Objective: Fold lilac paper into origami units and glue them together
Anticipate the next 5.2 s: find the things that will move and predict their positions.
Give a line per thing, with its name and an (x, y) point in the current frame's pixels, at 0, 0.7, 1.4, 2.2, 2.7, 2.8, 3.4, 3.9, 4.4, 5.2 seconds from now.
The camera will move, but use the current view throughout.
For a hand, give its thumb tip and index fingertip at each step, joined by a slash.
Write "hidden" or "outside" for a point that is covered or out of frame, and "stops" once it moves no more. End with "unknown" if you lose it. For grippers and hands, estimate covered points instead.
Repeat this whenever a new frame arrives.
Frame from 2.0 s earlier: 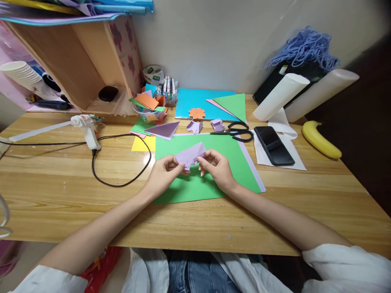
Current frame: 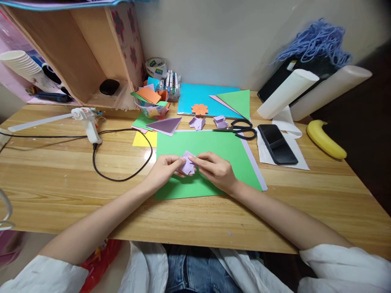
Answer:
folded lilac origami unit: (189, 164) (188, 165) (189, 171) (185, 166) (185, 162) (185, 161) (186, 159) (187, 168) (188, 165) (210, 125)
left hand: (191, 159)/(194, 167) (188, 163)/(186, 174) (194, 169)/(190, 176) (190, 167)/(187, 168) (196, 170)/(191, 166) (196, 170)/(191, 166) (194, 170)/(188, 160) (192, 177)/(191, 170) (188, 162)/(186, 164) (162, 137)/(166, 124)
right hand: (199, 166)/(188, 160) (193, 166)/(193, 168) (193, 166)/(196, 170) (193, 165)/(194, 173) (194, 169)/(195, 173) (194, 169)/(195, 173) (194, 167)/(196, 171) (192, 166)/(196, 166) (193, 164)/(196, 169) (214, 141)/(213, 135)

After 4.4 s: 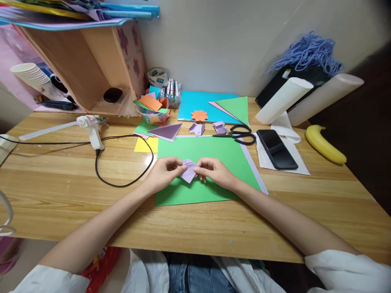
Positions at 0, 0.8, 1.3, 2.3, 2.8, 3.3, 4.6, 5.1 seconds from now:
folded lilac origami unit: (189, 171) (210, 132) stops
creased lilac paper square: (167, 132) (168, 133) (188, 152) (185, 169) (188, 162) (190, 162) (190, 164) (189, 165)
left hand: (188, 167)/(186, 170) (163, 143)/(167, 130) (182, 162)/(185, 147) (187, 167)/(186, 164) (189, 169)/(193, 164) (185, 157)/(191, 160) (188, 163)/(187, 169) (187, 164)/(185, 165)
right hand: (193, 170)/(197, 174) (214, 147)/(213, 140) (202, 165)/(194, 160) (199, 175)/(195, 178) (199, 163)/(195, 161) (199, 161)/(202, 164) (200, 159)/(200, 154) (200, 158)/(203, 162)

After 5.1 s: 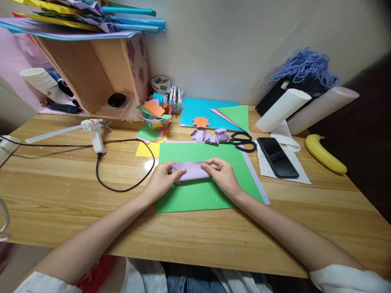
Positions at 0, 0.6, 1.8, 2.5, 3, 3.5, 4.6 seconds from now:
left hand: (188, 170)/(186, 170) (184, 167)/(184, 169) (188, 175)/(184, 182) (189, 171)/(185, 184) (190, 171)/(188, 182) (190, 170)/(186, 180) (189, 172)/(180, 182)
right hand: (201, 165)/(205, 168) (201, 165)/(204, 169) (197, 173)/(201, 176) (195, 173)/(197, 173) (191, 179)/(191, 185) (194, 175)/(197, 179) (202, 167)/(201, 163)

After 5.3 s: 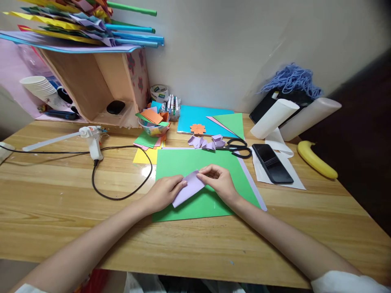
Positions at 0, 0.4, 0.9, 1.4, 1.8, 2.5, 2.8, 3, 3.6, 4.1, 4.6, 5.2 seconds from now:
creased lilac paper square: (189, 188) (188, 188) (187, 182) (187, 180) (193, 174) (187, 168) (185, 167) (185, 170) (186, 175) (180, 182) (184, 183) (183, 180)
left hand: (187, 183)/(180, 192) (187, 183)/(183, 192) (195, 190)/(186, 178) (190, 188)/(185, 172) (192, 184)/(185, 176) (187, 177)/(181, 171) (184, 176)/(180, 170) (186, 175)/(183, 170) (175, 161)/(172, 156) (175, 166)/(174, 157) (183, 175)/(178, 162) (184, 178)/(183, 170)
right hand: (198, 176)/(201, 175) (194, 180)/(198, 185) (198, 180)/(200, 184) (199, 175)/(202, 181) (193, 186)/(194, 184) (201, 172)/(205, 176) (207, 166)/(207, 161) (201, 172)/(203, 166) (196, 182)/(198, 182) (197, 181)/(197, 181) (198, 181)/(199, 180) (202, 179)/(195, 174)

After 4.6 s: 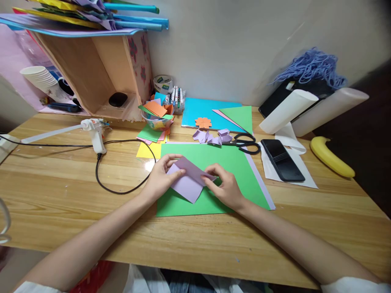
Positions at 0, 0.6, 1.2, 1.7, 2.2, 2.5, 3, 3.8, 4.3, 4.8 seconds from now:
creased lilac paper square: (188, 179) (187, 175) (193, 175) (198, 174) (195, 177) (194, 179) stops
left hand: (187, 170)/(182, 157) (189, 173)/(187, 165) (197, 184)/(201, 182) (196, 176)/(198, 178) (194, 177)/(192, 179) (195, 177)/(193, 179) (194, 177)/(191, 179) (191, 174)/(189, 179) stops
right hand: (203, 177)/(205, 176) (208, 174)/(200, 170) (202, 179)/(203, 182) (203, 175)/(205, 177) (203, 171)/(204, 173) (202, 174)/(204, 177) (201, 176)/(203, 178) (201, 175)/(209, 166) (202, 175)/(211, 169) (202, 174)/(218, 173)

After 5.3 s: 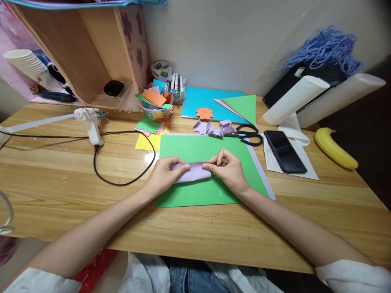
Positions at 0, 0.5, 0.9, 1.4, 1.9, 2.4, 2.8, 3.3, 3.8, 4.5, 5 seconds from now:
creased lilac paper square: (192, 172) (192, 171) (195, 175) (197, 177) (199, 169) (196, 168) (197, 168) (196, 177) (200, 160) (198, 164) (197, 165)
left hand: (191, 166)/(189, 170) (191, 165)/(189, 171) (192, 171)/(188, 178) (196, 170)/(189, 179) (195, 166)/(191, 175) (192, 163)/(188, 172) (193, 164)/(188, 173) (196, 171)/(189, 180) (205, 173)/(199, 167) (200, 167)/(195, 167) (200, 175)/(196, 181)
right hand: (203, 165)/(220, 165) (204, 165)/(219, 165) (203, 167)/(208, 159) (203, 165)/(205, 152) (198, 171)/(198, 179) (198, 172)/(198, 172) (207, 160)/(202, 175) (202, 167)/(198, 176) (206, 159)/(205, 173) (201, 164)/(200, 172) (206, 159)/(205, 167)

